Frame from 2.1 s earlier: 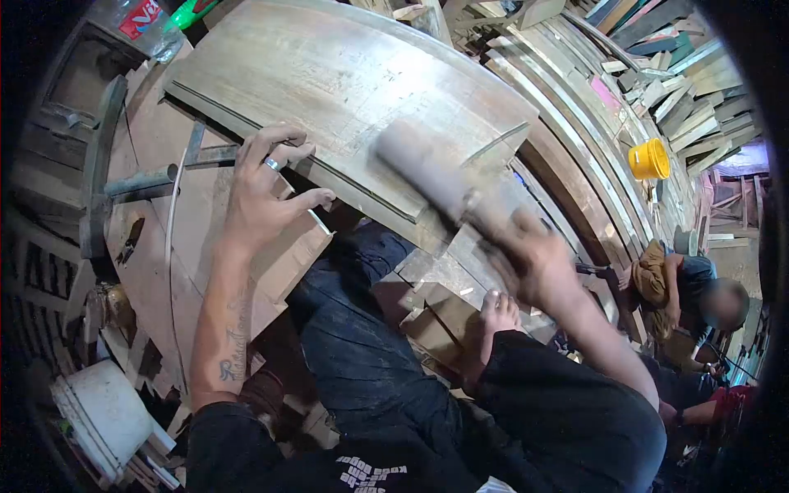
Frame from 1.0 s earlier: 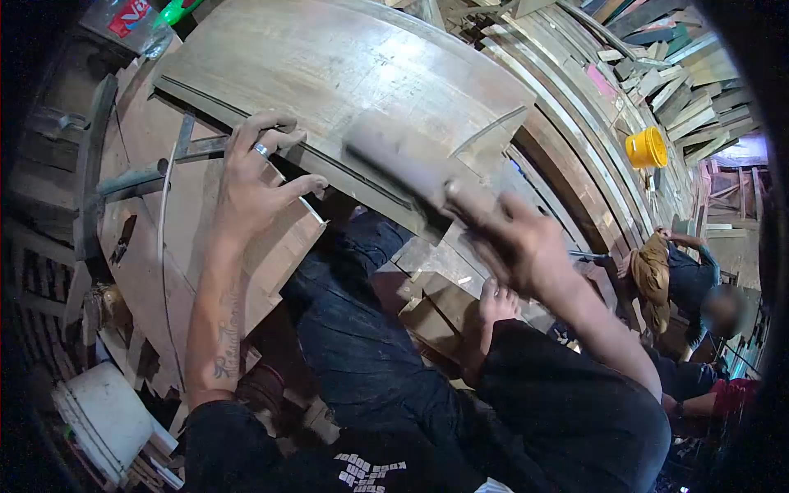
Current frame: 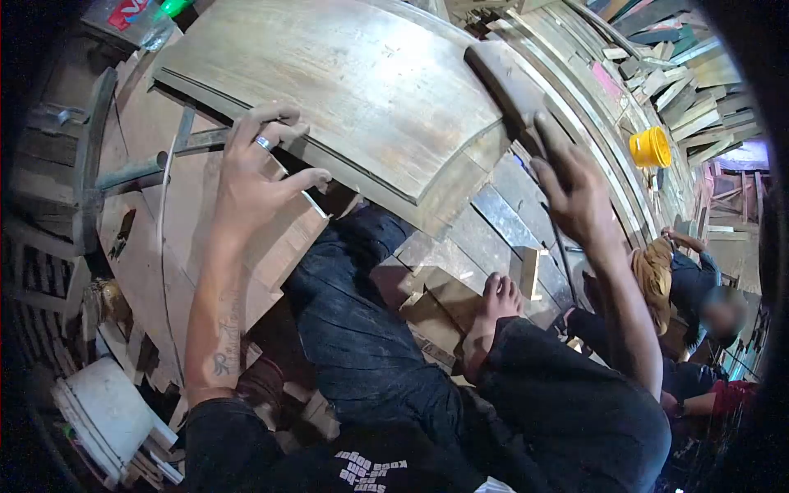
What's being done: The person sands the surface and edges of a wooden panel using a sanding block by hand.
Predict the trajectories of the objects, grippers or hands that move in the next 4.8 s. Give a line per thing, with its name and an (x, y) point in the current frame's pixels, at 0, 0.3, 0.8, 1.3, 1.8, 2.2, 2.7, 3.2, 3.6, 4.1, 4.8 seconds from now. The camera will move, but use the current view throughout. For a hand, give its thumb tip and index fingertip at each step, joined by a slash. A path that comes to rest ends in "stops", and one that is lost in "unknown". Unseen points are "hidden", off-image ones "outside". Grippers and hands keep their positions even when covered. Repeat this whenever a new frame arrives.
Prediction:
wooden panel with bevelled edges: (345, 86) (347, 94) (352, 91) (359, 84) (345, 81) (327, 87) (335, 80) (333, 83) (334, 87) (340, 89) (349, 78)
long wooden sanding block: (524, 108) (519, 126) (499, 143) (431, 194) (472, 174) (442, 149) (351, 133) (384, 142) (403, 156) (452, 97) (418, 166)
left hand: (313, 173)/(302, 130) (315, 173)/(303, 128) (311, 172)/(303, 125) (307, 174)/(301, 129) (317, 175)/(302, 130) (321, 166)/(302, 128) (317, 163)/(274, 89) (322, 167)/(283, 97) (320, 168)/(287, 103) stops
right hand: (526, 177)/(525, 142) (537, 199)/(534, 156) (527, 210)/(519, 172) (488, 237)/(471, 195) (518, 233)/(495, 184) (512, 210)/(447, 140) (391, 153)/(342, 102) (425, 152)/(361, 124) (415, 165)/(367, 125) (436, 142)/(389, 95) (420, 165)/(388, 124)

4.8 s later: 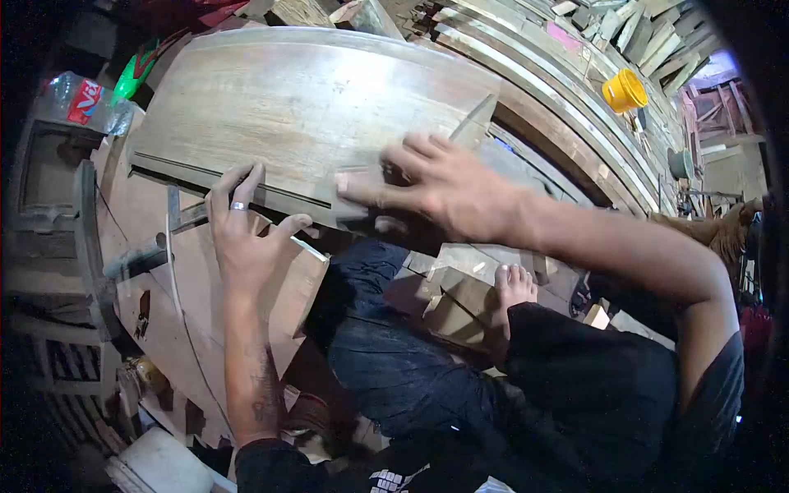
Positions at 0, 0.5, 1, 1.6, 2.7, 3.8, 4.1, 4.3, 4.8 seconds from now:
wooden panel with bevelled edges: (308, 123) (309, 122) (303, 124) (297, 147) (291, 135) (291, 135) (291, 134) (291, 137) (289, 142)
long wooden sanding block: (394, 191) (431, 94) (422, 95) (390, 157) (348, 174) (350, 133) (351, 120) (360, 164) (352, 143)
left hand: (299, 217)/(260, 163) (303, 217)/(261, 163) (303, 217)/(261, 165) (307, 216)/(264, 173) (302, 216)/(264, 180) stops
right hand: (396, 189)/(355, 160) (420, 126)/(391, 92) (422, 130)/(393, 95) (410, 174)/(353, 158) (369, 173)/(306, 168) (373, 157)/(311, 149) (385, 143)/(308, 124) (390, 171)/(333, 142) (362, 165)/(362, 142)

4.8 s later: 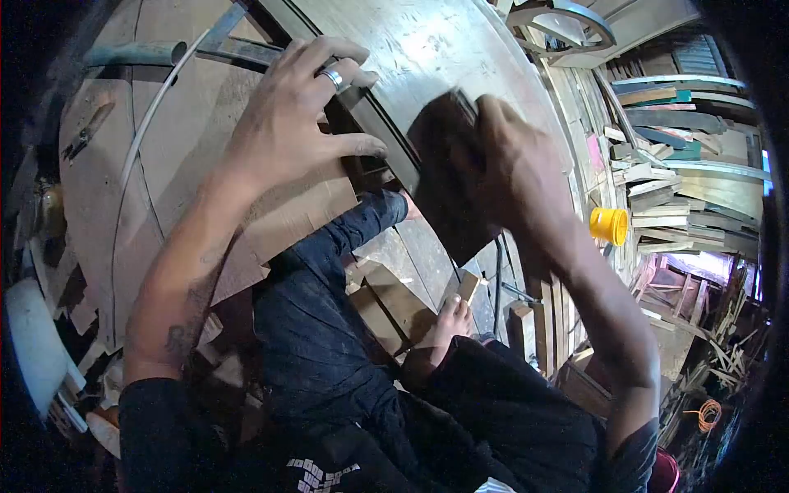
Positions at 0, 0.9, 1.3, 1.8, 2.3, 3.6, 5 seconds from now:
wooden panel with bevelled edges: (425, 71) (427, 65) (424, 50) (445, 66) (446, 61) (442, 65) (435, 72)
long wooden sanding block: (471, 123) (477, 109) (544, 142) (533, 200) (469, 175) (470, 174) (555, 137)
right hand: (461, 146)/(481, 130) (464, 126)/(485, 112) (517, 101)/(535, 87) (490, 181)/(493, 130) (468, 185)/(447, 136) (485, 182)/(456, 139) (522, 145)/(526, 112)

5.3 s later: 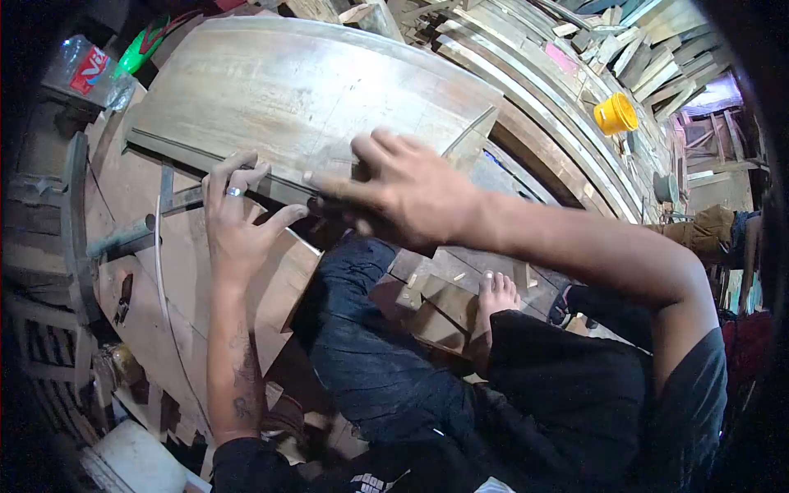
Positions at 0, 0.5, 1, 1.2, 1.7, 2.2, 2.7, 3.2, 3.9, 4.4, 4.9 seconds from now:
wooden panel with bevelled edges: (311, 116) (304, 117) (295, 122) stops
long wooden sanding block: (357, 187) (354, 145) (372, 87) (349, 138) (356, 145) (357, 126) (385, 71) (407, 69) (360, 109) (388, 65) (392, 68)
right hand: (369, 189)/(316, 167) (354, 160)/(309, 136) (370, 115)/(335, 92) (355, 156)/(316, 132) (384, 157)/(320, 144) (377, 147)/(328, 131) (377, 109)/(358, 80) (402, 94)/(379, 68) (367, 130)/(331, 107) (385, 101)/(357, 81) (387, 97)/(365, 71)

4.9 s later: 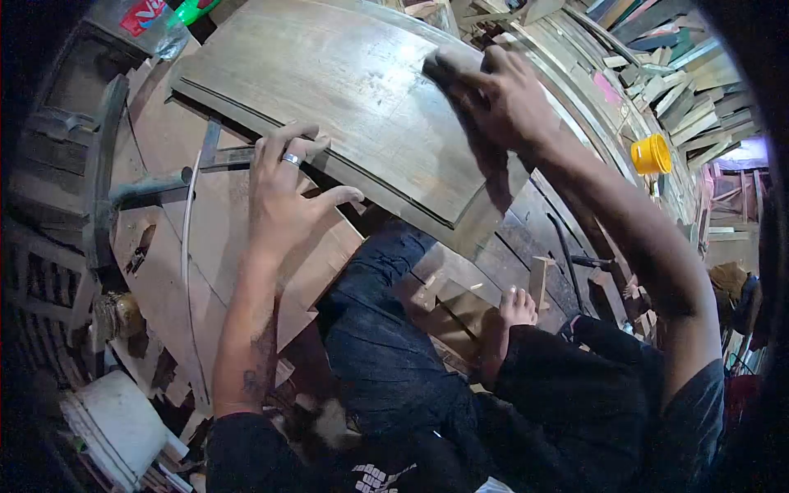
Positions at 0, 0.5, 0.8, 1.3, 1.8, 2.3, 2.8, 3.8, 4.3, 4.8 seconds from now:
wooden panel with bevelled edges: (365, 101) (368, 100) (367, 100) (365, 98) (363, 96) (362, 96) (364, 99) (388, 103) (371, 106) (370, 101)
long wooden sanding block: (466, 71) (440, 110) (468, 75) (457, 68) (429, 107) (406, 176) (419, 149) (604, 151) (569, 128) (469, 165)
right hand: (456, 99)/(439, 68) (450, 136)/(411, 100) (457, 112)/(429, 76) (467, 99)/(423, 66) (447, 134)/(398, 105) (440, 184)/(378, 159) (448, 170)/(391, 144) (601, 118)/(588, 108) (558, 116)/(555, 84) (452, 189)/(432, 141)

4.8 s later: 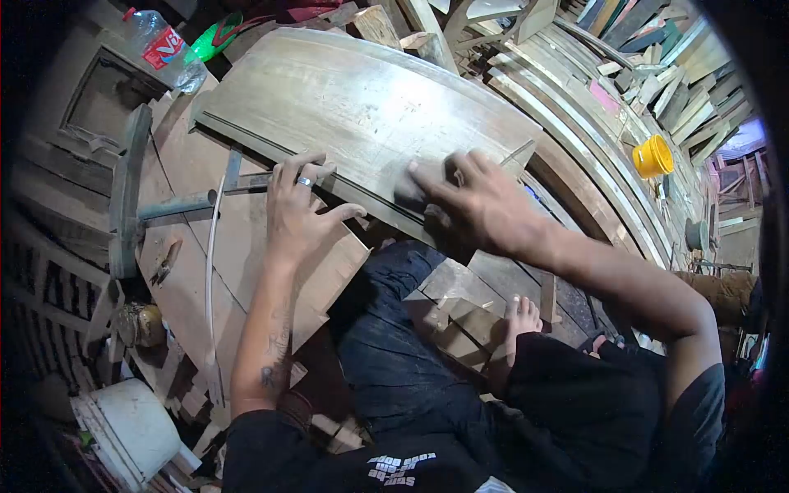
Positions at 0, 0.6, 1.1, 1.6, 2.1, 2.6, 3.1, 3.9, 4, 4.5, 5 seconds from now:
wooden panel with bevelled edges: (367, 131) (371, 130) (382, 132) (377, 131) (379, 131) (385, 148) (384, 156) (354, 248) (341, 248) (343, 230) (361, 213)
long wooden sanding block: (454, 179) (500, 165) (600, 232) (496, 271) (506, 274) (518, 280) (540, 268) (542, 192) (543, 203) (547, 207) (516, 239)
left hand: (358, 206)/(329, 167) (358, 208)/(327, 170) (355, 209)/(330, 166) (365, 211)/(338, 175) (395, 231)/(399, 230) (459, 233)/(442, 243) (436, 215)/(426, 227) (454, 283)/(446, 272) (441, 260)/(438, 254) (454, 246)/(444, 193) (500, 250)/(495, 183)
right hand: (441, 201)/(420, 160) (496, 189)/(473, 155) (598, 200)/(588, 178) (487, 226)/(478, 238) (490, 243)/(485, 235) (512, 231)/(506, 225) (541, 232)/(536, 223) (519, 168)/(515, 165) (532, 154)/(526, 151) (529, 168)/(537, 142) (498, 233)/(497, 161)

